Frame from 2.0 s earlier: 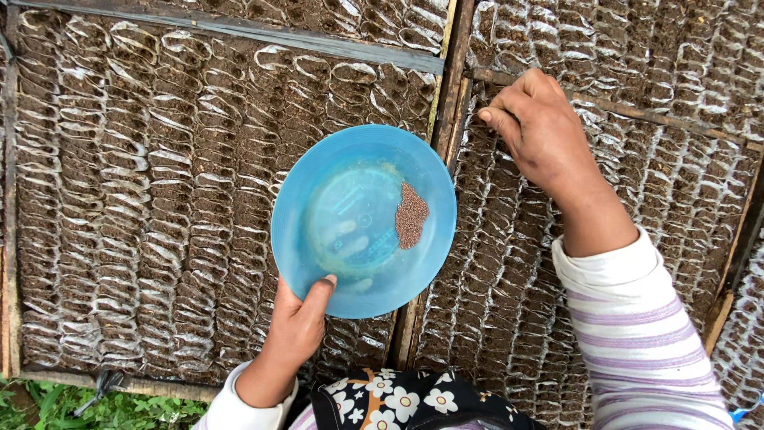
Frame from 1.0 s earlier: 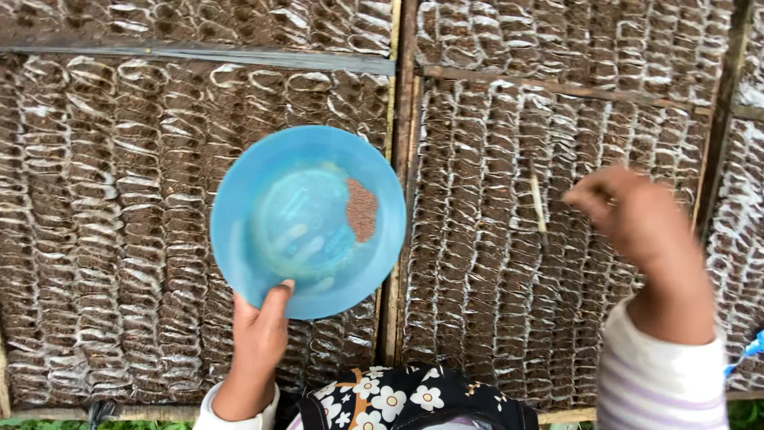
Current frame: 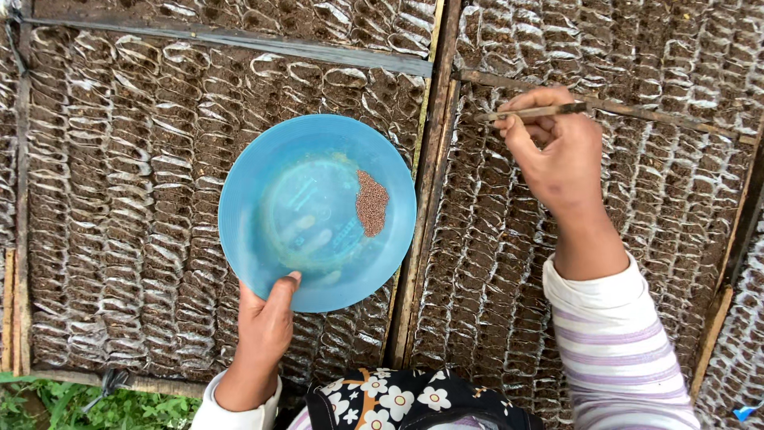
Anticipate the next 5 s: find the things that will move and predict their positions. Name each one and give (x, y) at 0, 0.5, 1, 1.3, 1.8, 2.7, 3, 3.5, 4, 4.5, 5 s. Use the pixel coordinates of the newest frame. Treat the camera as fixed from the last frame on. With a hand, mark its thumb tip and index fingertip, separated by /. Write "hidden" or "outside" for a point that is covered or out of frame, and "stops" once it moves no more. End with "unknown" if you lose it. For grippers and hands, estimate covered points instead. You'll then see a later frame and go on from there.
blue plastic bowl of seeds: (318, 214) (320, 212) (321, 213) (324, 214) (328, 213) (355, 221) (368, 239) (361, 249) (307, 221) (312, 216) (345, 221)
thin wooden stick: (535, 112) (524, 103) (523, 104) (513, 112) (554, 87) (557, 220) stops
left hand: (294, 281)/(268, 245) (297, 282)/(276, 254) (299, 282)/(277, 251) (298, 280)/(277, 249) (303, 279)/(279, 240) (322, 285)/(305, 241) (333, 297)/(318, 248) (326, 306)/(314, 264) (290, 282)/(259, 253) (290, 278)/(255, 239) (318, 282)/(294, 232)
right hand: (508, 125)/(506, 123) (493, 117)/(496, 117) (494, 117)/(503, 112) (491, 124)/(497, 115) (545, 90)/(543, 93) (535, 222)/(555, 226) (413, 249)/(415, 229) (414, 272)/(411, 256) (481, 167)/(479, 156) (475, 173)/(470, 158) (443, 222)/(436, 197)

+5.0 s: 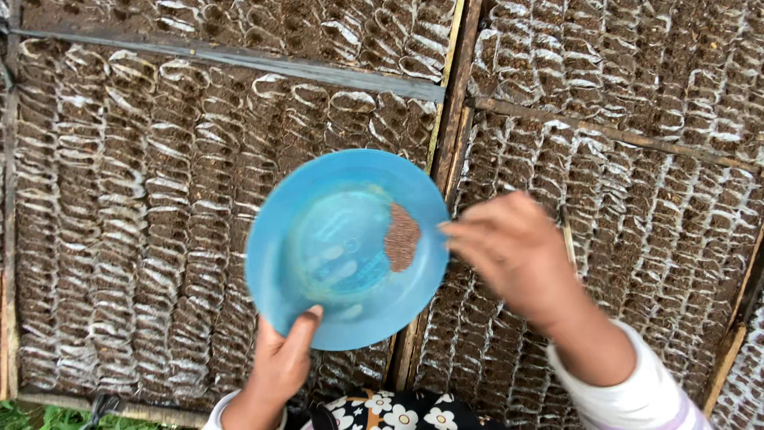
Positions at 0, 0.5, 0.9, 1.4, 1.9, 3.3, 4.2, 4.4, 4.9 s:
blue plastic bowl of seeds: (347, 250) (360, 286) (344, 269) (359, 285) (356, 289) (347, 280) (348, 302) (326, 283) (315, 274)
left hand: (318, 316)/(294, 261) (324, 344)/(321, 301) (309, 335)/(295, 288) (322, 344)/(314, 297) (319, 349)/(308, 306) (312, 345)/(298, 299) (310, 361)/(305, 318) (294, 351)/(281, 309) (289, 344)/(266, 299)
right hand: (451, 257)/(445, 234) (397, 314)/(406, 300) (472, 221)/(477, 212) (401, 307)/(404, 277) (411, 307)/(413, 298) (422, 298)/(423, 283) (405, 322)/(402, 324) (460, 276)/(469, 269) (465, 245)/(467, 237)

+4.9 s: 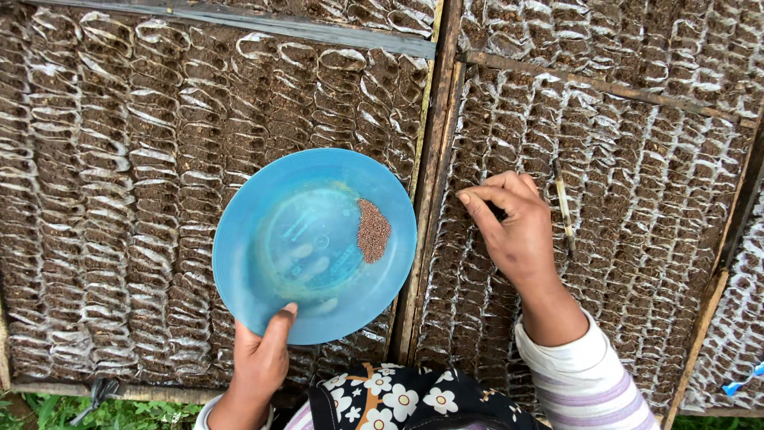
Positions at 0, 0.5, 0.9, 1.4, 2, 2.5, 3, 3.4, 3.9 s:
blue plastic bowl of seeds: (314, 246) (313, 246) (313, 247) (314, 247) (342, 280) (340, 294) (310, 273) stops
left hand: (292, 315)/(265, 273) (291, 314)/(267, 275) (290, 318)/(266, 277) (289, 319)/(267, 280) (309, 343)/(295, 302) (308, 357)/(294, 315) (288, 343)/(263, 299) stops
right hand: (463, 205)/(465, 198) (465, 215)/(467, 209) (461, 221)/(464, 215) (454, 236)/(456, 224) (401, 289)/(393, 276) (402, 321)/(392, 303) (450, 251)/(463, 239) (449, 251)/(462, 242) (449, 274)/(460, 257)

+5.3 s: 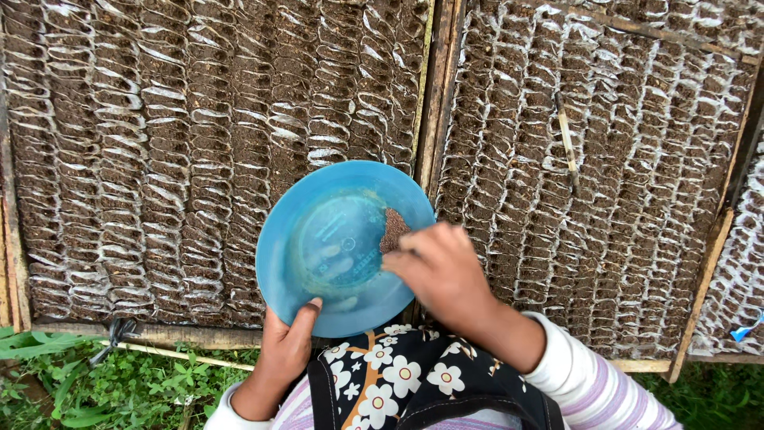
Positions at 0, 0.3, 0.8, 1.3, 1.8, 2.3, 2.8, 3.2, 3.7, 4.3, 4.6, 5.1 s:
blue plastic bowl of seeds: (346, 248) (311, 230) (308, 229) (316, 231) (351, 248) (289, 213) (277, 212) (283, 210) (279, 211) stops
left hand: (317, 305)/(304, 268) (291, 299)/(263, 263) (289, 298)/(264, 264) (296, 299)/(274, 261) (319, 309)/(307, 267) (268, 292)/(240, 250) (264, 295)/(230, 255) (267, 292)/(235, 255) (269, 290)/(235, 256) (265, 292)/(230, 259) stops
right hand: (387, 273)/(391, 263) (457, 235)/(461, 220) (446, 235)/(465, 219) (460, 244)/(464, 231) (384, 272)/(391, 263) (475, 245)/(474, 240) (455, 253)/(460, 249) (446, 252)/(453, 249) (448, 264)/(457, 261) (450, 275)/(457, 271) (441, 278)/(451, 275) (443, 289)/(452, 284)

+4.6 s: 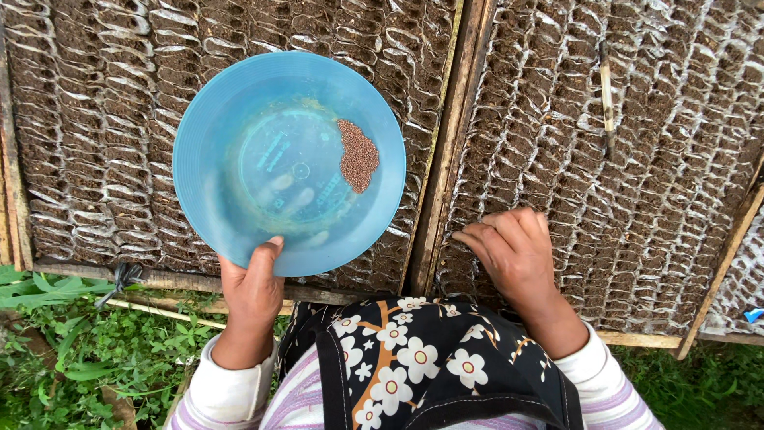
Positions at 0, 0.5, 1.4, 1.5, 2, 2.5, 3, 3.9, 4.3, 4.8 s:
blue plastic bowl of seeds: (289, 164) (289, 165) (289, 165) (287, 166) (290, 174) (362, 211) (364, 209) (311, 190) (309, 195) (334, 218)
left hand: (277, 244)/(238, 208) (277, 248)/(241, 209) (276, 249)/(235, 211) (271, 252)/(233, 215) (269, 262)/(232, 224) (319, 279)/(308, 235) (319, 278)/(309, 238) (281, 271)/(257, 228) (280, 274)/(252, 233) (294, 290)/(279, 246)
right hand: (459, 238)/(470, 235) (461, 249)/(471, 244) (448, 263)/(460, 261) (448, 263)/(460, 260) (455, 279)/(459, 270) (413, 245)/(421, 236) (407, 232)/(420, 230) (449, 282)/(458, 278) (454, 284)/(460, 284) (459, 279)/(463, 279)

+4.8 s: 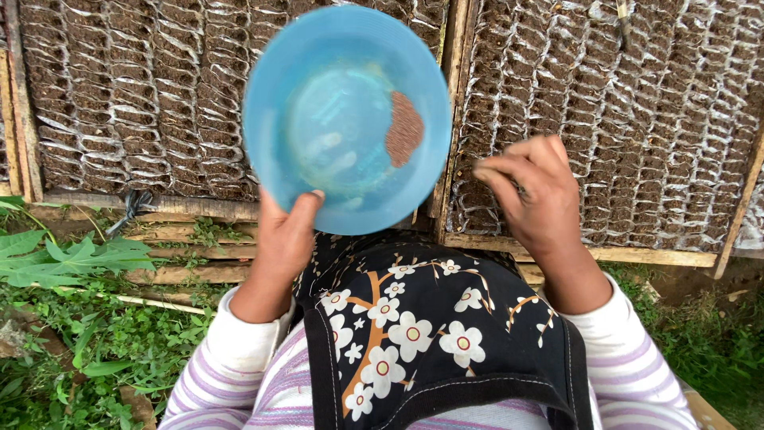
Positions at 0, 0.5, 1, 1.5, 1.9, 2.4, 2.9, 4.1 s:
blue plastic bowl of seeds: (346, 119) (391, 136) (360, 117) (319, 117) (313, 123) (336, 133) (401, 131) (316, 102)
left hand: (309, 200)/(291, 152) (338, 207)/(335, 164) (318, 200)/(302, 151) (289, 208)/(262, 163) (289, 211)/(254, 170) (309, 218)/(278, 171) (354, 211)/(343, 161) (294, 185)/(260, 144)
right hand: (480, 171)/(484, 173) (437, 160)/(443, 160) (504, 192)/(502, 191) (480, 226)/(490, 217) (496, 220)/(500, 216) (508, 215)/(500, 209) (451, 151)/(460, 155) (519, 52)/(523, 58)

